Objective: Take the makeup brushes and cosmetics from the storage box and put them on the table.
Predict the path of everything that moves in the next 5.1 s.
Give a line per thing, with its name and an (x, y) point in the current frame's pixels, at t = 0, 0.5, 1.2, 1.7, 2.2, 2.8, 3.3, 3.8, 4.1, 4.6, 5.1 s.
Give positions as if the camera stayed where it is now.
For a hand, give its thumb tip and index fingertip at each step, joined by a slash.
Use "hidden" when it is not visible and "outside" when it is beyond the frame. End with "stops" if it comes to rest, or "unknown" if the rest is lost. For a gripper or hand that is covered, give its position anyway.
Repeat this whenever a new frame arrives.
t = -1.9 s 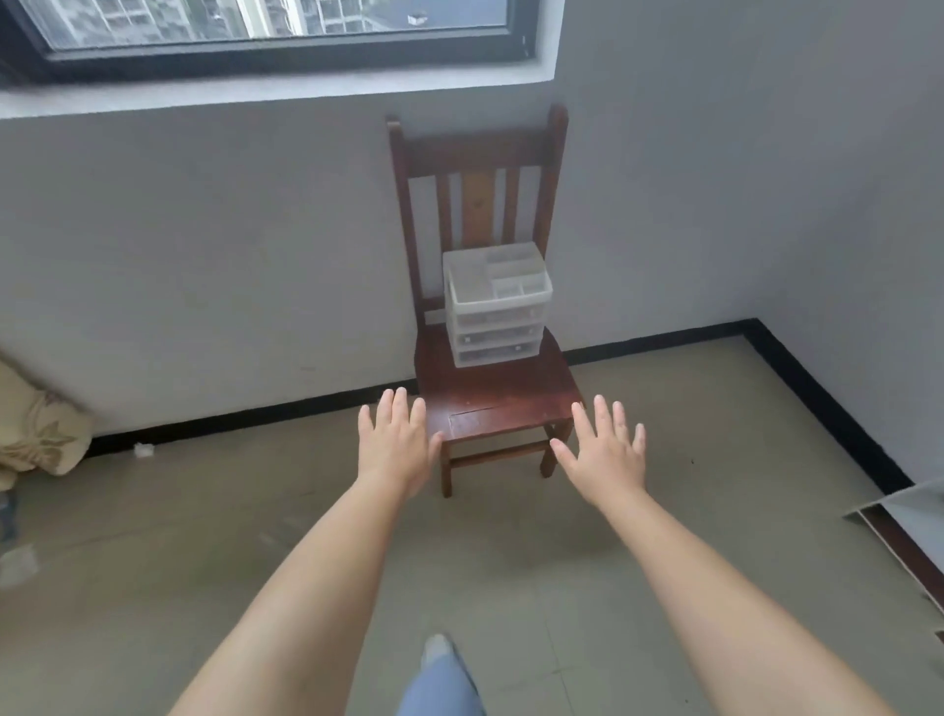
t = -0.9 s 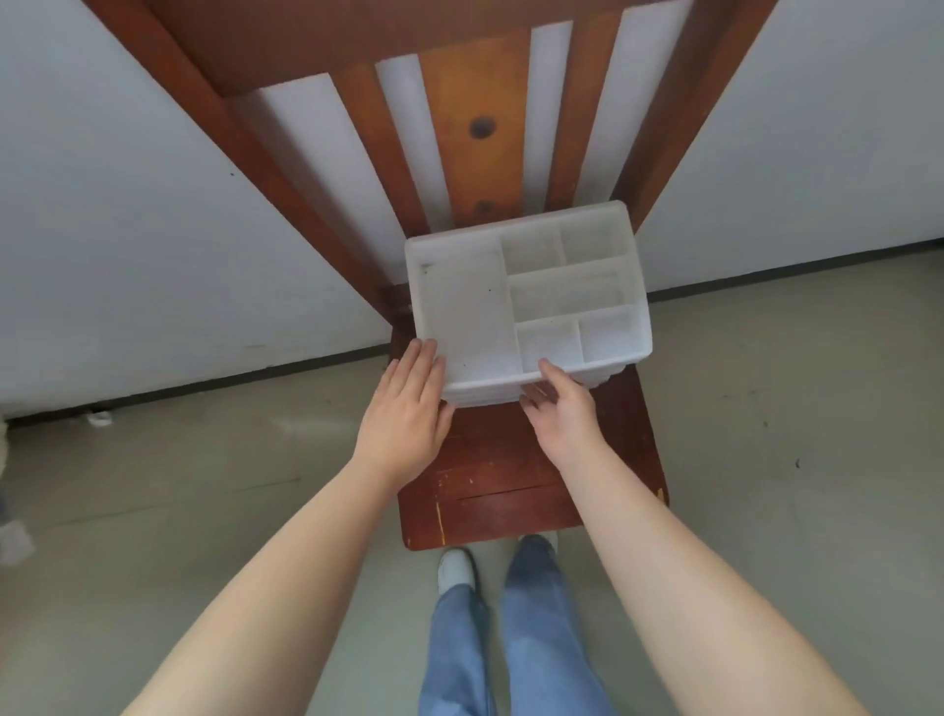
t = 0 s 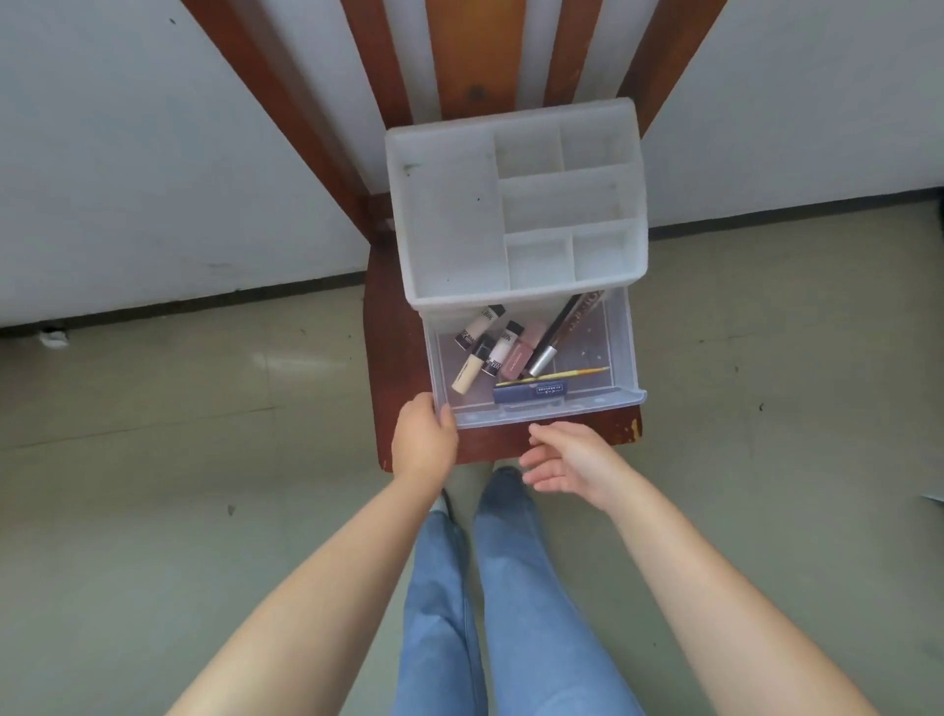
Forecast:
bunch of pink lip glosses and white tube: (524, 348) (503, 352) (499, 365) (504, 377) (595, 302) (582, 451) (580, 429) (586, 416) stops
bunch of blue tube, black pencil and concealer: (519, 388) (519, 388) (519, 388) (519, 388) (519, 388) (519, 388) (514, 381) (515, 370) (518, 370) (562, 351) (568, 367)
thin yellow makeup brush: (558, 376) (558, 376) (558, 376) (558, 376) (558, 376) (558, 376) (558, 376) (549, 327) (558, 323) (576, 341) (593, 357)
left hand: (442, 405)/(436, 417) (438, 405)/(433, 408) (438, 405)/(433, 406) (441, 394)/(432, 402) (436, 379)/(428, 391) (432, 387)/(422, 365) (503, 375)/(476, 343) (523, 398)/(512, 366) (520, 399)/(514, 388) (561, 356)/(550, 335) (556, 357)/(563, 340)
right hand: (524, 430)/(529, 442) (527, 365)/(471, 333) (519, 369)/(486, 350) (504, 367)/(483, 365) (588, 300)/(581, 278) (570, 445)/(566, 439) (592, 439)/(578, 429) (594, 424)/(580, 402) (592, 422)/(576, 391) (596, 417)/(576, 379) (596, 414)/(576, 385)

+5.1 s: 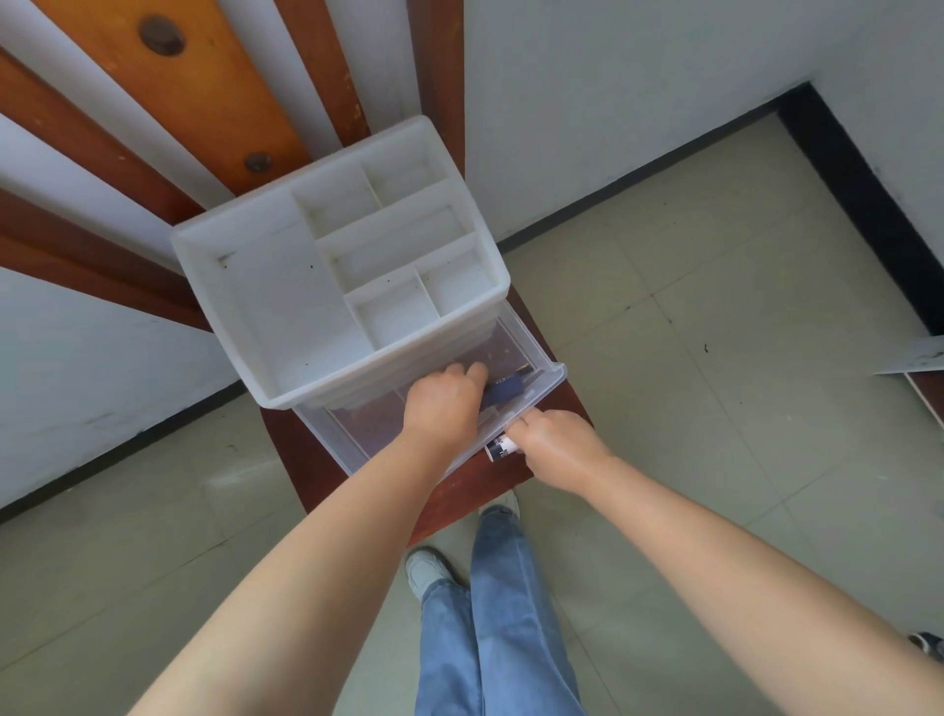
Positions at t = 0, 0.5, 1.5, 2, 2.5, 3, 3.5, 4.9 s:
bunch of pink lip glosses and white tube: (516, 444) (514, 446) (525, 451) (525, 450) (525, 450) (530, 458) (542, 473) (471, 389)
bunch of blue tube, black pencil and concealer: (496, 391) (482, 404) (426, 390) (446, 391) (444, 388) (444, 369) (440, 375) (427, 386)
thin yellow makeup brush: (516, 372) (502, 392) (399, 366) (416, 366) (411, 367) (410, 361) (408, 366) (413, 446)
left hand: (467, 394)/(469, 373) (448, 405)/(458, 379) (399, 413)/(403, 399) (402, 420)/(411, 416) (409, 420)/(412, 407) (406, 411)/(411, 394) (404, 414)/(404, 400) (404, 406)/(402, 383)
right hand: (532, 436)/(502, 413) (529, 440)/(503, 414) (520, 440)/(505, 415) (523, 442)/(504, 416) (520, 443)/(506, 418) (523, 452)/(517, 436) (532, 471)/(527, 457) (456, 402)/(451, 378)

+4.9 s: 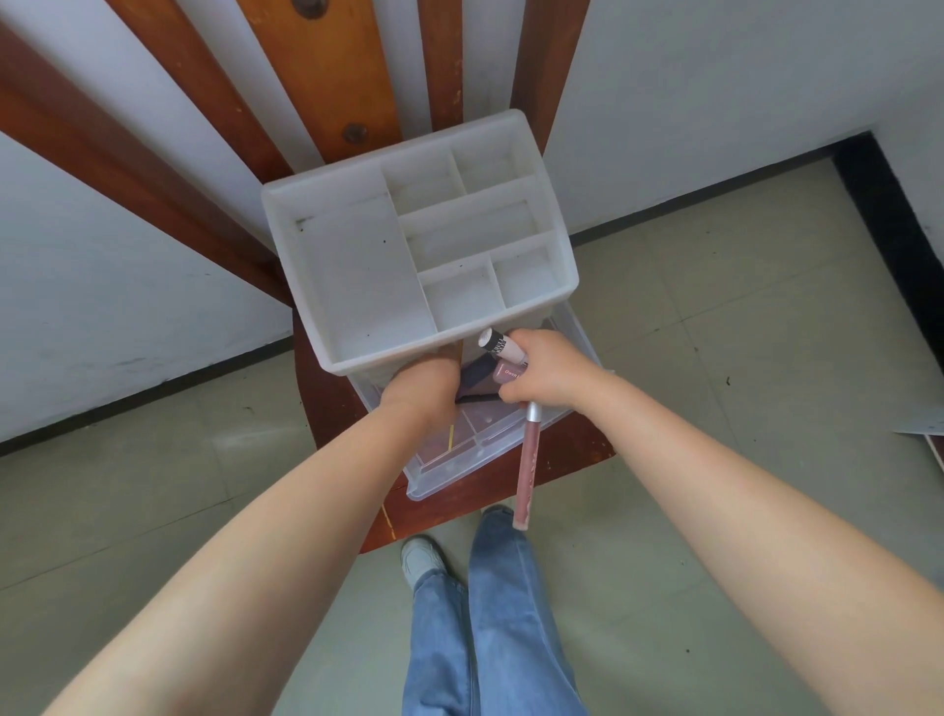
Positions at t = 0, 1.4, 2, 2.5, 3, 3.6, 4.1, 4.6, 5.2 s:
bunch of pink lip glosses and white tube: (519, 384) (484, 393) (512, 381) (513, 392) (464, 416) (478, 366) (484, 378) (483, 373) (502, 360)
bunch of blue tube, black pencil and concealer: (474, 375) (385, 484) (395, 511) (403, 501) (399, 493) (382, 477) (384, 474) (382, 469) (384, 463)
thin yellow makeup brush: (451, 431) (427, 442) (427, 442) (427, 442) (433, 447) (419, 374) (426, 388) (430, 381) (454, 367)
left hand: (447, 391)/(447, 369) (419, 490)/(395, 490) (428, 507)/(413, 505) (435, 496)/(417, 496) (432, 489)/(415, 482) (414, 470)/(398, 465) (415, 468)/(400, 463) (411, 461)/(398, 451) (411, 458)/(398, 447)
right hand: (502, 394)/(501, 370) (465, 398)/(456, 390) (498, 392)/(497, 379) (520, 394)/(522, 379) (492, 396)/(467, 392) (491, 377)/(479, 355) (501, 390)/(503, 387) (497, 383)/(500, 365) (519, 382)/(523, 377)

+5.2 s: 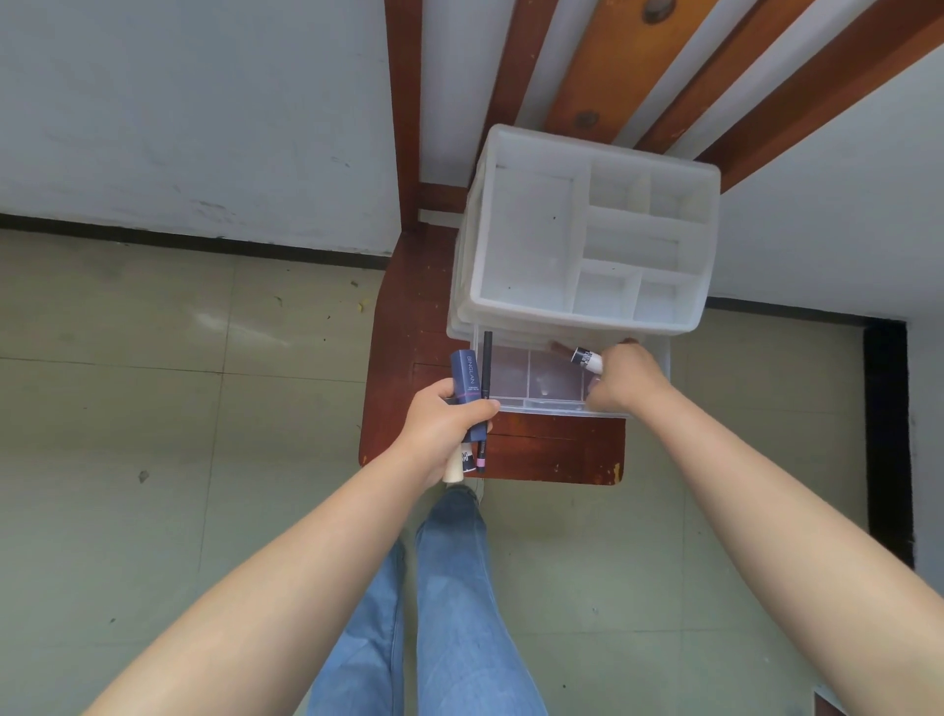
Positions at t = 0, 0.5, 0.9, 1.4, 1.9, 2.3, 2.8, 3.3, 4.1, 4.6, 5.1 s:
clear plastic middle drawer: (568, 378) (568, 378) (568, 378) (568, 378) (562, 380) (569, 369) (550, 336) (550, 336) hidden hidden hidden
bunch of pink lip glosses and white tube: (592, 362) (615, 385) (616, 382) (613, 386) (626, 391) (586, 480) (582, 377) (687, 445) hidden hidden hidden
bunch of blue tube, black pencil and concealer: (469, 399) (467, 386) (468, 387) (467, 389) (472, 386) (482, 378) (448, 384) (588, 345) hidden hidden hidden
thin yellow makeup brush: (596, 346) (637, 343) (642, 340) (641, 343) (590, 387) (552, 420) (553, 325) (665, 373) hidden hidden hidden
left hand: (498, 404)/(484, 391) (494, 393)/(481, 381) (495, 396)/(482, 383) (494, 396)/(479, 382) (495, 391)/(481, 379) (496, 387)/(486, 367) (446, 403)/(445, 395) (528, 365)/(528, 356) unknown
right hand: (597, 386)/(603, 383) (602, 413)/(615, 403) (595, 407)/(609, 403) (595, 409)/(607, 405) (604, 411)/(613, 401) (578, 481)/(579, 466) (601, 389)/(586, 358) (695, 490)/(681, 437) unknown

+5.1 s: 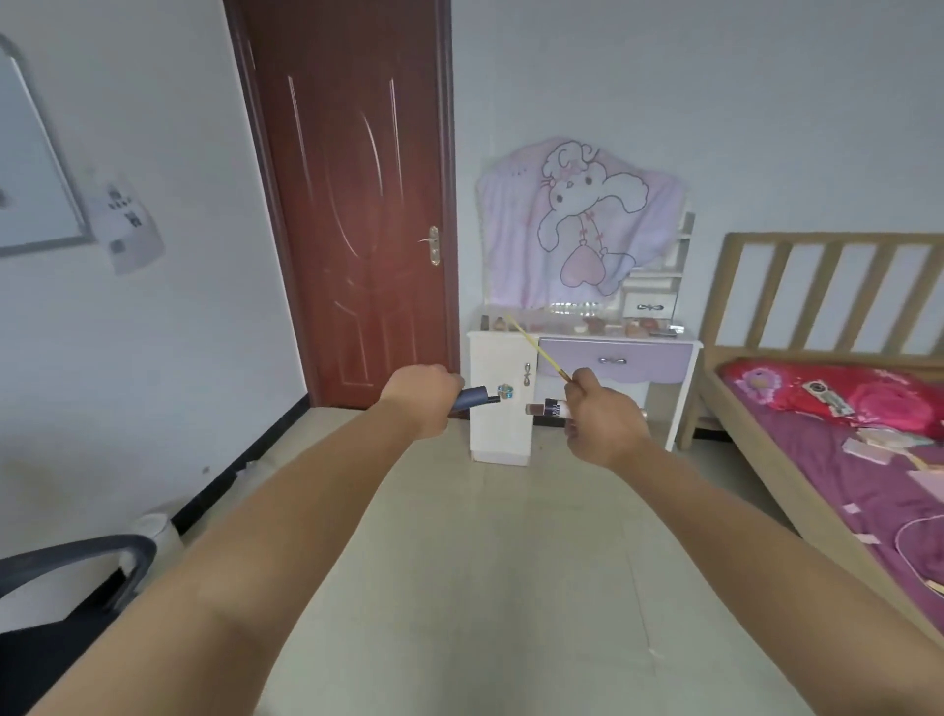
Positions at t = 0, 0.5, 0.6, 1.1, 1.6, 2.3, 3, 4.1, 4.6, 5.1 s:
bunch of pink lip glosses and white tube: (558, 409) (576, 308) (579, 301) (565, 270) (560, 285) (561, 304) (563, 295) hidden hidden hidden
bunch of blue tube, black pencil and concealer: (470, 399) (539, 299) (544, 295) (539, 265) (534, 277) (545, 303) (553, 297) hidden hidden hidden
thin yellow makeup brush: (541, 351) (565, 279) (571, 277) (560, 259) (556, 284) (554, 309) hidden hidden hidden hidden
left hand: (435, 401)/(446, 391) (518, 306)/(524, 303) (526, 300)/(531, 297) (526, 272)/(528, 271) (523, 289)/(525, 287) (550, 313)/(543, 316) (519, 310)/(512, 306) (544, 555)/(537, 587) unknown
right hand: (576, 423)/(577, 404) (588, 318)/(590, 310) (591, 308)/(591, 301) (572, 277)/(574, 275) (564, 293)/(567, 293) (561, 314)/(564, 313) (535, 306)/(531, 302) (466, 524)/(425, 540) unknown

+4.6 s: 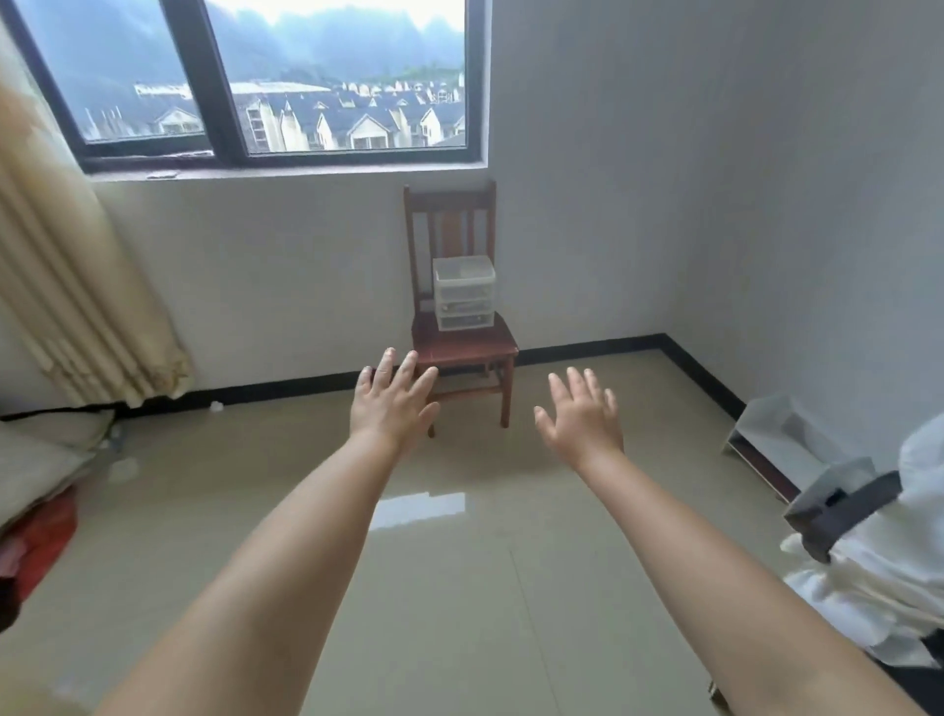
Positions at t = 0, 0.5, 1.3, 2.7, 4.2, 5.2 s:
left hand: (435, 396)/(432, 359) (469, 286)/(463, 272) (442, 274)/(437, 271) (435, 306)/(435, 295) (441, 325)/(443, 327) (442, 325)/(444, 327)
right hand: (537, 408)/(552, 372) (522, 289)/(533, 274) (475, 285)/(482, 283) (470, 326)/(469, 323) (450, 323)/(451, 317) (471, 318)/(464, 320)

